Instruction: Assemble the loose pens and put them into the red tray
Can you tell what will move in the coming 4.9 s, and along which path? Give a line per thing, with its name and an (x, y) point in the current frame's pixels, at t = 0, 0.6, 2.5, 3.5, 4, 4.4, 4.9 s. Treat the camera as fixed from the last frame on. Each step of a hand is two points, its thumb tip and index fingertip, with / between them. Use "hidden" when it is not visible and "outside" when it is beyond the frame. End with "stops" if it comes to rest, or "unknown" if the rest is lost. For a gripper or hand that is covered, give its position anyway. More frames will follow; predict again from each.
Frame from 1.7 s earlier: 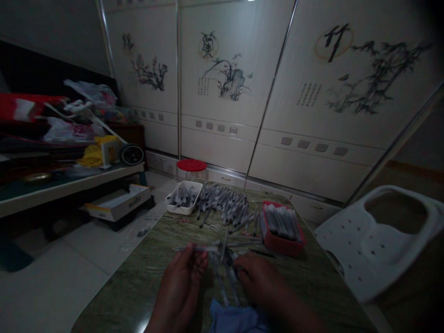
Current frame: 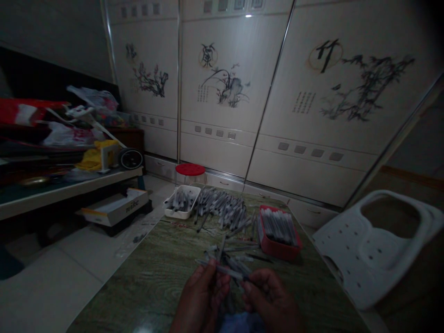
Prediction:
clear pen barrel: (228, 271) (231, 274) (236, 278) (238, 281) (238, 283) (241, 281) (255, 272)
left hand: (216, 264)/(218, 267) (224, 263)/(221, 270) (228, 263)/(230, 274) (228, 266)/(230, 275) (230, 266)/(230, 276) (231, 268)/(232, 275) (216, 257)/(217, 262)
right hand: (243, 281)/(249, 286) (246, 283)/(249, 290) (254, 288)/(252, 303) (255, 290)/(252, 307) (256, 291)/(253, 310) (263, 282)/(253, 305) (275, 272)/(273, 296)

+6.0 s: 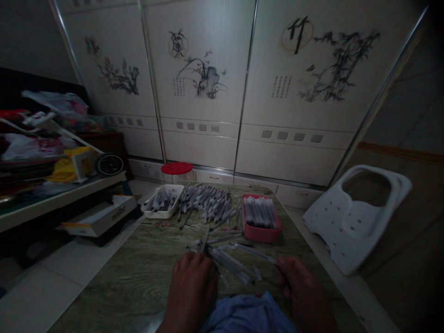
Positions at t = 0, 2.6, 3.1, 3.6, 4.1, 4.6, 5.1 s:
clear pen barrel: (258, 253) (215, 273) (212, 268) (241, 232) (256, 210) hidden hidden
left hand: (211, 275)/(216, 273) (204, 256)/(206, 256) (199, 252)/(201, 249) (189, 244)/(190, 242) (176, 244)/(179, 246) unknown

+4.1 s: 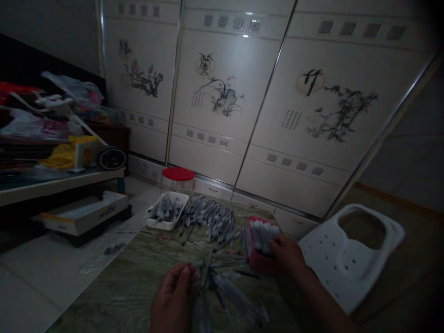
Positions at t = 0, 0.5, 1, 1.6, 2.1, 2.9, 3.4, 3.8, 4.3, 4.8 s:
clear pen barrel: (207, 265) (207, 265) (207, 265) (207, 265) (208, 265) (202, 264) (195, 265) (193, 265) stops
right hand: (268, 239)/(271, 237) (255, 253)/(253, 258) (249, 299)/(248, 308) (203, 282)/(209, 283) (207, 279)/(210, 281) (216, 304)/(214, 312) (267, 321)/(265, 330) (235, 322)/(231, 323) (235, 317)/(231, 321) (232, 325)/(227, 330)

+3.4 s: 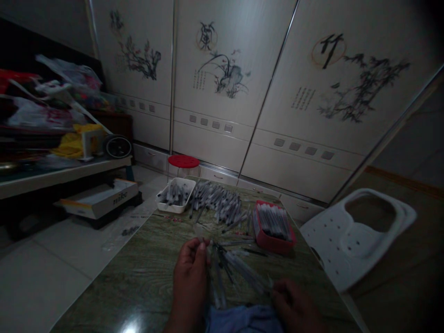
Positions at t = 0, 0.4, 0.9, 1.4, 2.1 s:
right hand: (274, 291)/(272, 298) (245, 291)/(241, 291) (244, 287)/(240, 290) (242, 293)/(237, 297) (244, 286)/(240, 291)

